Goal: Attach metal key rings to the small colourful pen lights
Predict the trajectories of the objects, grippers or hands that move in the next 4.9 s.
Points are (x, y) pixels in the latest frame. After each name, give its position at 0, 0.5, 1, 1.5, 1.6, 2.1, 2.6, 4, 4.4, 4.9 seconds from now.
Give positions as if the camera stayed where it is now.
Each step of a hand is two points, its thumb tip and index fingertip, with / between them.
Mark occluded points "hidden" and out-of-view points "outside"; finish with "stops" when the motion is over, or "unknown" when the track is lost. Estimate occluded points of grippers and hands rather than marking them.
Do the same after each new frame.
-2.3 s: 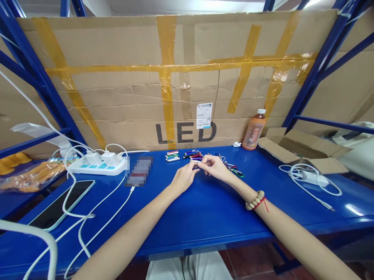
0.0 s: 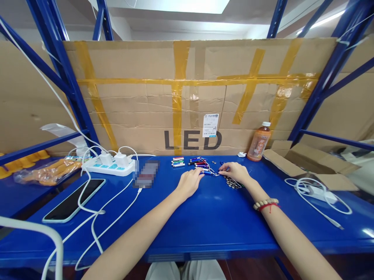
right hand: (219, 172)/(220, 171) (219, 168)/(220, 166) (217, 169)/(216, 164) (213, 167)/(213, 161) (210, 169)/(211, 162) (203, 181)/(205, 178) (205, 179)/(204, 179) (204, 179)/(204, 178) (205, 176)/(201, 176) (207, 170)/(204, 169)

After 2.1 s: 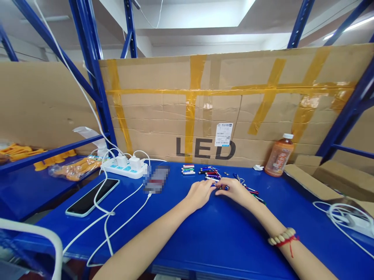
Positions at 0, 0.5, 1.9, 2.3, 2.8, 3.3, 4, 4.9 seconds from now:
right hand: (214, 192)/(216, 189) (216, 190)/(215, 191) (215, 190)/(215, 190) (216, 188)/(212, 187) (219, 181)/(215, 180) (217, 182)/(214, 178) (216, 186)/(215, 185) (216, 188)/(219, 191)

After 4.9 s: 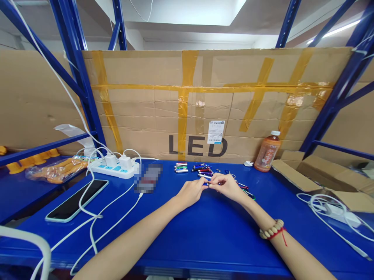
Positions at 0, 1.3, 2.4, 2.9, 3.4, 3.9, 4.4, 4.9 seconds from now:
small blue pen light: (206, 184) (206, 180) (207, 185) (207, 184) (206, 182) (200, 174) (199, 177) (200, 178)
left hand: (206, 186)/(207, 184) (205, 183)/(207, 181) (205, 187)/(210, 184) (205, 186)/(210, 184) (204, 183)/(209, 180) (201, 177)/(203, 173) (202, 178)/(200, 179) (202, 179)/(201, 180)
right hand: (208, 185)/(211, 188) (209, 182)/(207, 178) (209, 186)/(213, 188) (209, 185)/(214, 189) (210, 183)/(210, 183) (231, 171)/(231, 170) (235, 176)/(230, 173) (231, 181)/(230, 179)

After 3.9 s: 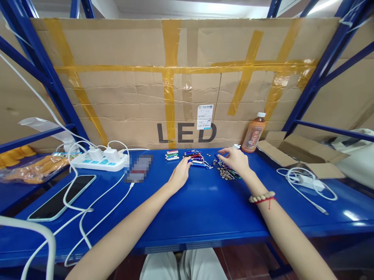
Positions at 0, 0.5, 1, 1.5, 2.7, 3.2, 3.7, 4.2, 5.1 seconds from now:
right hand: (219, 155)/(219, 153) (223, 159)/(219, 157) (220, 164)/(219, 162) (219, 163)/(220, 164) (219, 164)/(220, 165) (219, 162)/(218, 162) (216, 162)/(215, 160) (218, 163)/(218, 164) (217, 164)/(216, 160)

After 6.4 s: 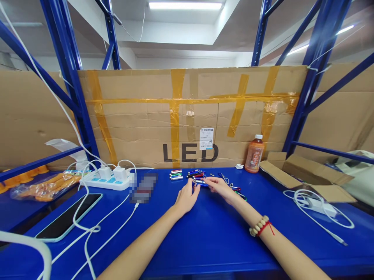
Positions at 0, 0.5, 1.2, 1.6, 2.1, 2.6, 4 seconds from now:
small metal key ring fitting: (204, 180) (195, 183) (196, 187) (196, 185) (200, 179) (198, 181) (207, 197)
right hand: (202, 179)/(202, 182) (198, 185)/(195, 184) (197, 194)/(199, 198) (198, 190)/(196, 193) (202, 180)/(197, 178) (200, 182)/(194, 179) (224, 211)/(219, 199)

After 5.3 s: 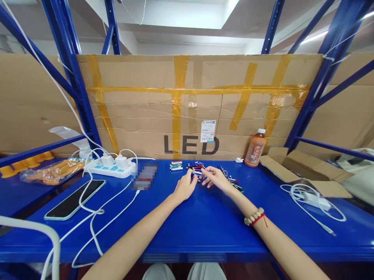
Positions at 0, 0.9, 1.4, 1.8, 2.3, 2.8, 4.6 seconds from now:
small metal key ring fitting: (201, 170) (200, 174) (201, 172) (198, 176) (195, 174) (197, 176) (198, 178)
right hand: (201, 169)/(204, 173) (200, 175)/(199, 168) (201, 171)/(201, 172) (199, 177)/(201, 174) (198, 176)/(196, 175) (199, 178)/(196, 175) (200, 179)/(199, 179)

